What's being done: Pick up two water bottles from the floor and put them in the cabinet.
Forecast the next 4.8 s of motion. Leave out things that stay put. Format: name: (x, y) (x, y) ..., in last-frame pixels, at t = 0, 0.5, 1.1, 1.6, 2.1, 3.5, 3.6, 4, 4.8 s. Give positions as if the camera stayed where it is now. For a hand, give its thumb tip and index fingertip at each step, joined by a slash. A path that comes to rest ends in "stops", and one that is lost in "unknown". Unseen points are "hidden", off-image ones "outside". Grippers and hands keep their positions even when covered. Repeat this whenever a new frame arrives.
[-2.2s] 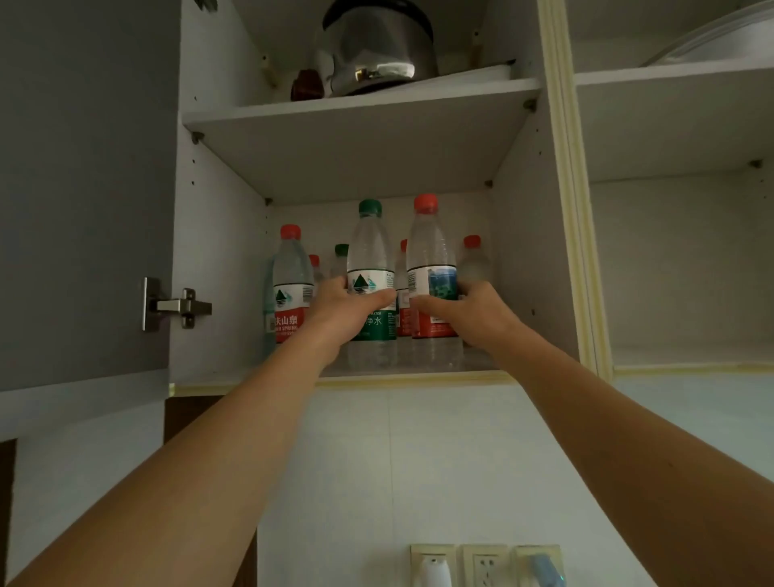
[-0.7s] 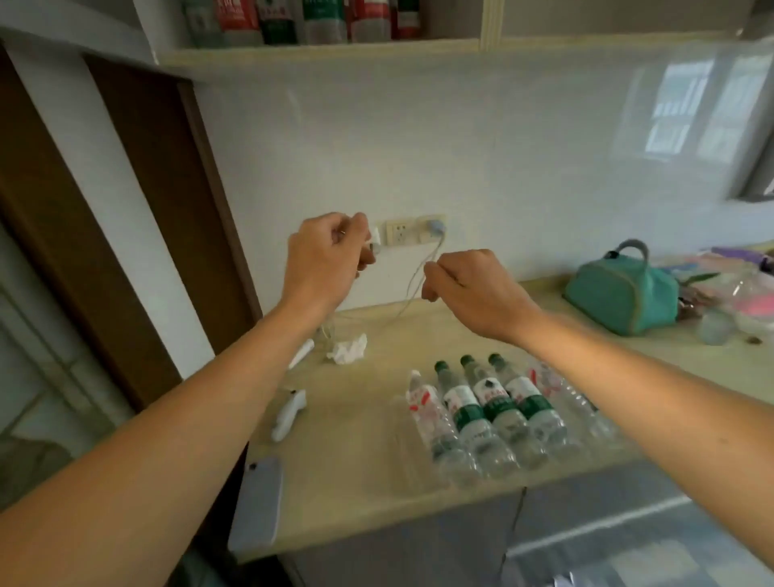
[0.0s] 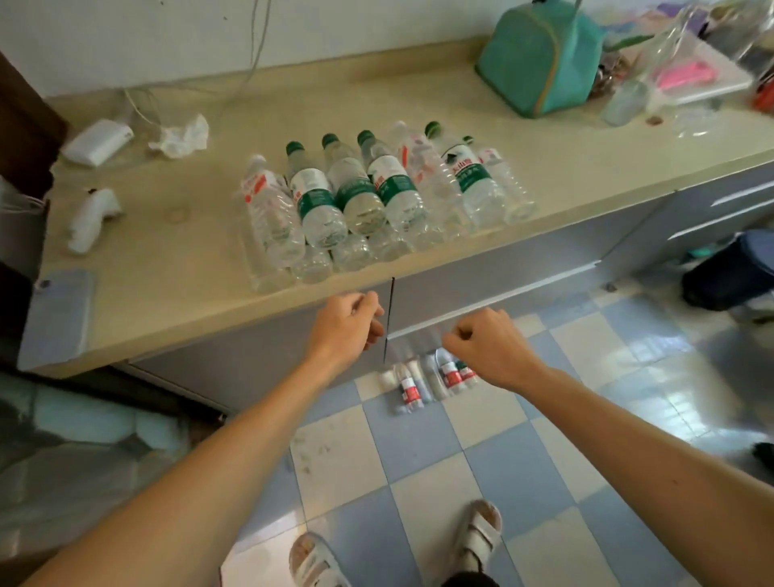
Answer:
red-capped water bottle with red label: (409, 387) (409, 387) (409, 387) (412, 393) (411, 403) (404, 401) (404, 401) (405, 398) (355, 332)
red-capped clear bottle without label: (433, 378) (433, 378) (433, 378) (430, 390) (430, 404) (427, 398) (427, 398) (428, 390) (429, 323)
left hand: (370, 295)/(381, 317) (427, 353)/(429, 365) (413, 383)/(401, 380) (416, 381)/(402, 373) (415, 383)/(402, 370) (413, 412)/(401, 395) (413, 411)/(402, 398) (417, 405)/(402, 392) (391, 360)/(362, 338)
right hand: (455, 340)/(480, 351) (478, 353)/(476, 362) (432, 372)/(433, 363) (420, 382)/(426, 366) (417, 385)/(420, 387) (418, 410)/(429, 394) (418, 408)/(428, 393) (419, 405)/(424, 387) (415, 371)/(426, 323)

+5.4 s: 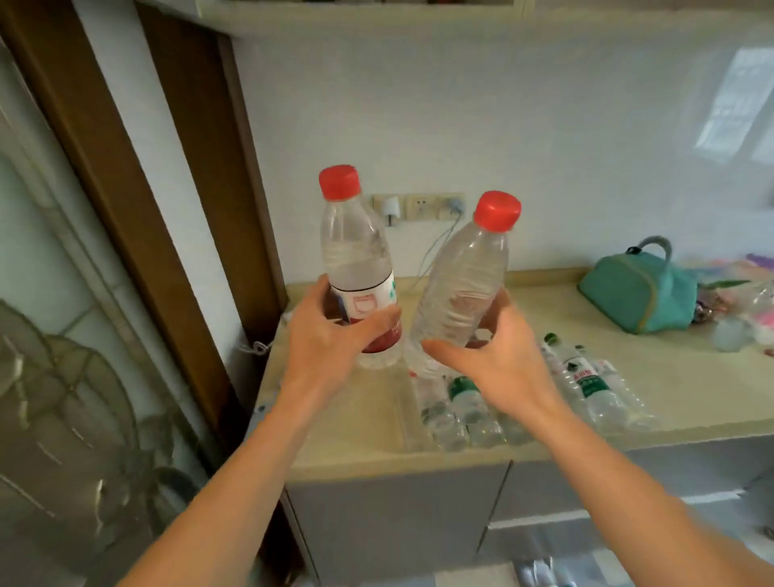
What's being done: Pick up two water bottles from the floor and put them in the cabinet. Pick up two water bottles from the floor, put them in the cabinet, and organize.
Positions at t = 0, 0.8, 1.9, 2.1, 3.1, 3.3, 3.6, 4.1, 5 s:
red-capped water bottle with red label: (360, 270) outside outside outside outside outside hidden hidden hidden
red-capped clear bottle without label: (461, 286) outside outside outside outside outside hidden hidden hidden
left hand: (398, 313)/(366, 277) outside outside outside outside (459, 62)/(445, 90) (515, 283)/(509, 305) (562, 468)/(567, 502) (558, 572)/(550, 577)
right hand: (424, 345)/(457, 298) outside outside outside (456, 33)/(462, 59) (462, 146)/(464, 171) (532, 314)/(543, 338) (649, 501)/(692, 531) (598, 583)/outside

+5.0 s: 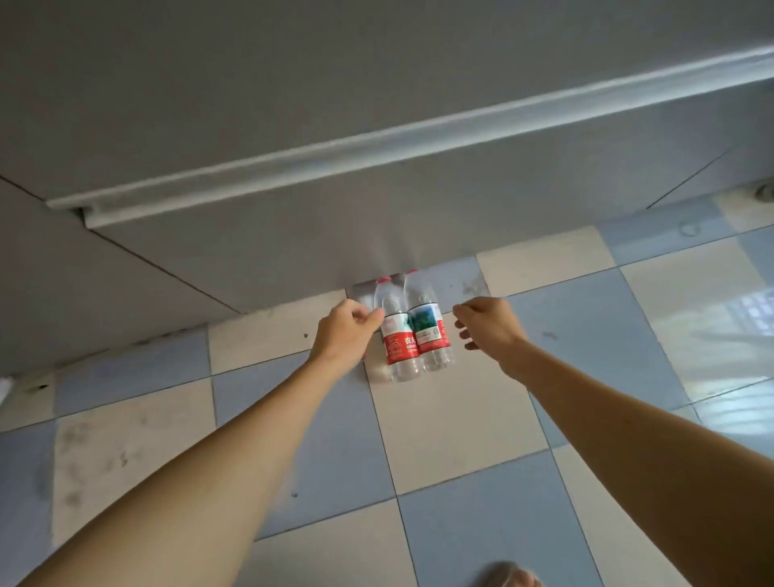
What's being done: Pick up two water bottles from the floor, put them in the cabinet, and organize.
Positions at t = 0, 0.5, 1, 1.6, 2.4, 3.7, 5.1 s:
red-capped water bottle with red label: (397, 332) (396, 332) (374, 366) (353, 349) (351, 365) hidden hidden
red-capped water bottle with red label: (427, 322) (425, 324) (410, 363) (411, 342) (418, 351) hidden hidden
left hand: (381, 308)/(370, 317) (399, 316)/(375, 295) (386, 327)/(358, 306) (370, 356)/(347, 313) (373, 381)/(342, 351) unknown
right hand: (460, 313)/(458, 328) (416, 303)/(431, 289) (385, 327)/(396, 304) (404, 342)/(423, 312) (397, 375)/(414, 340) unknown

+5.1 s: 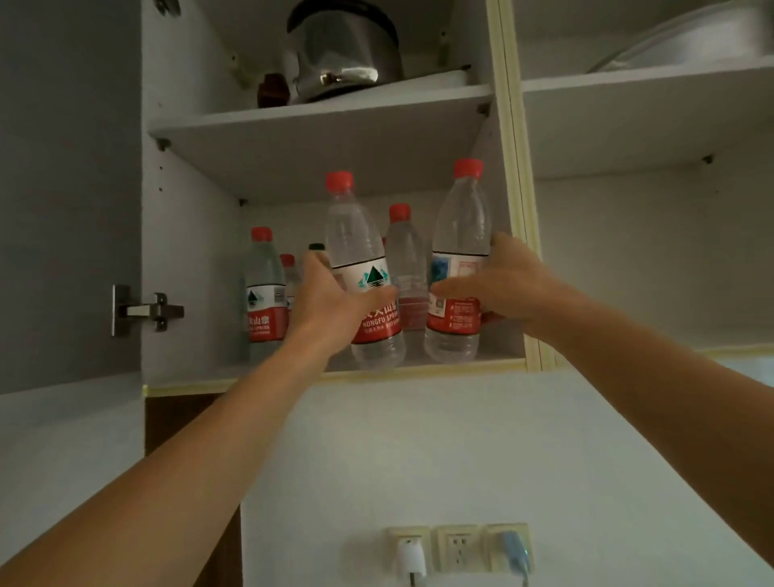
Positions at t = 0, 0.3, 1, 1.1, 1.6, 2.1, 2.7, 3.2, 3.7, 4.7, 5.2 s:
red-capped water bottle with red label: hidden (317, 285) (317, 285) (317, 285) (317, 285) (335, 291) (295, 295) (286, 299) (287, 300) (267, 301) (267, 300)
red-capped water bottle with red label: (363, 272) (389, 281) (412, 280) stops
red-capped water bottle with red label: (460, 264) (461, 276) (472, 276) stops
red-capped water bottle with red label: (265, 297) (265, 297) (265, 297) (265, 297) (265, 297) (262, 296) (245, 297) (237, 299) (242, 301) (225, 303) (222, 302)
left hand: (394, 284)/(342, 259) (411, 291)/(376, 269) (429, 292)/(406, 272) (425, 298)/(404, 276) (266, 276)/(239, 252) (281, 328)/(252, 243) (264, 331)/(250, 252) (256, 314)/(251, 238) (251, 313)/(250, 232) (232, 310)/(236, 235) (231, 306)/(240, 234)
right hand: (429, 287)/(460, 254) (424, 292)/(464, 259) (459, 303)/(476, 258) (457, 299)/(475, 250) (299, 277)/(324, 220) (325, 311)/(357, 257) (292, 317)/(304, 296) (280, 320)/(298, 302) (276, 320)/(292, 300) (258, 318)/(273, 299) (252, 321)/(271, 298)

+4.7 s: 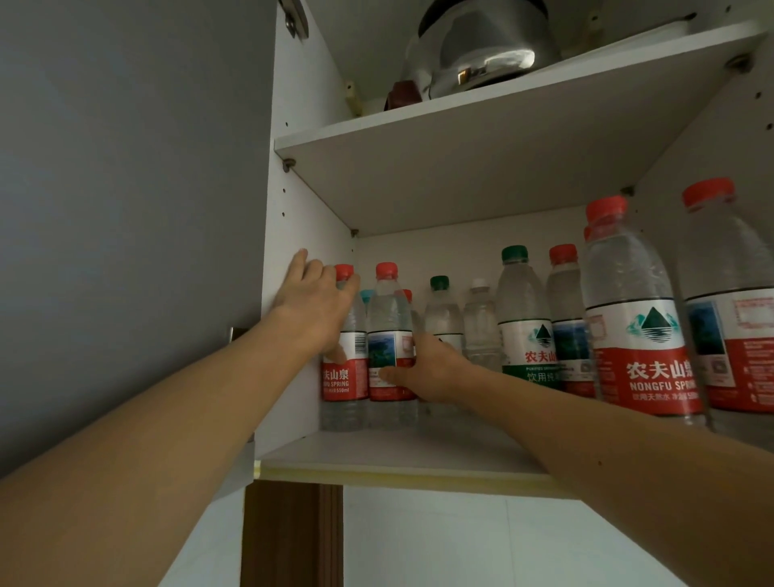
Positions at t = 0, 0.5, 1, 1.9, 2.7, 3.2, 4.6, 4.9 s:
green-capped water bottle with green label: (527, 333) (527, 333) (527, 333) (538, 341) (469, 344) (446, 346) (426, 348) (426, 350)
red-capped water bottle with red label: (639, 324) (639, 324) (639, 324) (620, 331) (612, 332) (610, 331) (491, 340) (490, 341)
left hand: (348, 358)/(354, 268) (348, 354)/(360, 266) (433, 311)/(406, 218) (558, 339)/(516, 283) (490, 331)/(467, 254) (467, 326)/(443, 259) (456, 334)/(429, 276) (459, 335)/(430, 277)
right hand: (379, 369)/(393, 345) (373, 374)/(392, 344) (460, 328)/(455, 284) (589, 372)/(680, 285) (583, 372)/(643, 296) (584, 374)/(643, 298) (482, 380)/(498, 343) (481, 380)/(501, 340)

